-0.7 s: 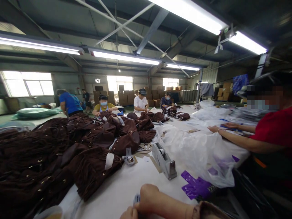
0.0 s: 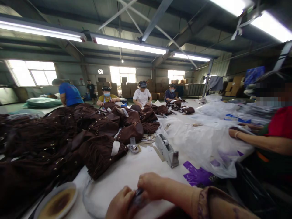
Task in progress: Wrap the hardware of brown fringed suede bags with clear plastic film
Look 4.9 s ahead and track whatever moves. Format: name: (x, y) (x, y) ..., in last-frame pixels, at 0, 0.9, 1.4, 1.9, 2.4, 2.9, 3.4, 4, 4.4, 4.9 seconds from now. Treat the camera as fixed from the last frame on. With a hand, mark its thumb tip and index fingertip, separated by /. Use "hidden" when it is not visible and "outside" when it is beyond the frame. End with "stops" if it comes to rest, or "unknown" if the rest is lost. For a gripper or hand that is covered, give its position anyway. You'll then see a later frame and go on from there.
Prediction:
film-wrapped grey strap: (138, 197) (130, 203) (136, 188) (135, 194) (132, 191) (133, 188) (132, 187) (132, 185) (119, 171) (114, 175)
small cardboard strip: hidden hidden hidden hidden hidden hidden (155, 164) (150, 170) (131, 174) (121, 178)
left hand: (138, 200)/(138, 198) (128, 211)/(127, 202) (141, 200)/(136, 202) (131, 208)/(133, 197) (134, 202)/(132, 200) (132, 197)/(130, 201) (130, 196)/(131, 198) (129, 193)/(131, 193) (115, 175)/(118, 176) (109, 179)/(112, 180)
right hand: (142, 199)/(143, 190) (136, 201)/(133, 201) (135, 189)/(137, 185) (134, 191)/(133, 192) (135, 203)/(133, 198) (149, 166)/(149, 164) (155, 160)/(153, 160) (152, 172)/(153, 175) (133, 175)/(135, 181) (124, 178)/(126, 184)

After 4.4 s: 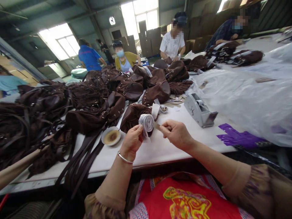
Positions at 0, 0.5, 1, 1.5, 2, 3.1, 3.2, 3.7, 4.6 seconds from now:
film-wrapped grey strap: (146, 123) (143, 125) (144, 127) (144, 127) (154, 128) (176, 136) (178, 136) (176, 138) (174, 137)
small cardboard strip: (158, 127) (149, 128) (154, 135) (159, 141) (165, 148) (181, 157) (182, 157) (178, 156) (181, 152)
left hand: (144, 126)/(146, 127) (139, 128)/(142, 129) (141, 131)/(142, 132) (142, 132)/(144, 132) (154, 133)/(155, 137) (177, 145)/(176, 146) (179, 145)/(178, 145) (178, 146)/(174, 135) (179, 144)/(176, 137)
right hand: (161, 127)/(163, 132) (152, 128)/(154, 133) (151, 127)/(152, 131) (149, 133)/(147, 134) (158, 137)/(155, 138) (175, 138)/(174, 137) (176, 136)/(177, 136) (178, 135)/(176, 134) (180, 137)/(175, 136)

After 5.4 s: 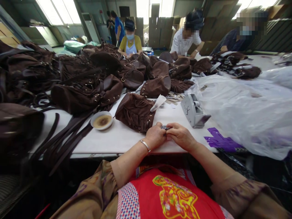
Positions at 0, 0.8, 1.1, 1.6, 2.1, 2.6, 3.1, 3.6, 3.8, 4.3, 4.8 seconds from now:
film-wrapped grey strap: (165, 128) (167, 131) (167, 130) (166, 130) (167, 131) (169, 132) (169, 133) (165, 130) stops
right hand: (169, 134)/(167, 136) (170, 132)/(169, 134) (170, 134)/(172, 138) (169, 134)/(169, 137) (169, 136)/(170, 139) (175, 144)/(168, 139) (207, 109)/(207, 112) (205, 120)/(207, 122) (196, 127)/(198, 130) (165, 134)/(168, 136) (165, 134)/(167, 136)

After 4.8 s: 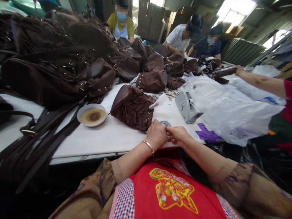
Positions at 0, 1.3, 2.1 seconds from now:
film-wrapped grey strap: (165, 125) (167, 128) (164, 119)

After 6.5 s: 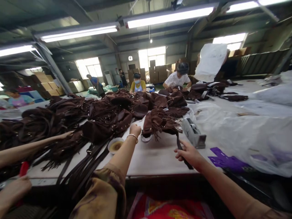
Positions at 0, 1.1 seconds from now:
brown fringed suede bag: (159, 123) (157, 130)
brown strap with metal buckle: (182, 152) (163, 161)
left hand: (145, 123)/(143, 123) (157, 168)/(158, 170)
right hand: (177, 151)/(176, 141) (163, 163)/(162, 163)

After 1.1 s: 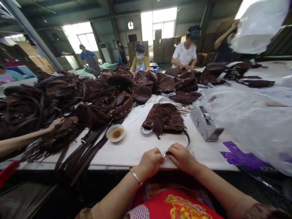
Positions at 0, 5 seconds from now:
brown strap with metal buckle: (169, 153) (191, 151)
left hand: (161, 160)/(163, 162) (209, 129)/(208, 131)
right hand: (170, 156)/(168, 155) (218, 133)/(220, 140)

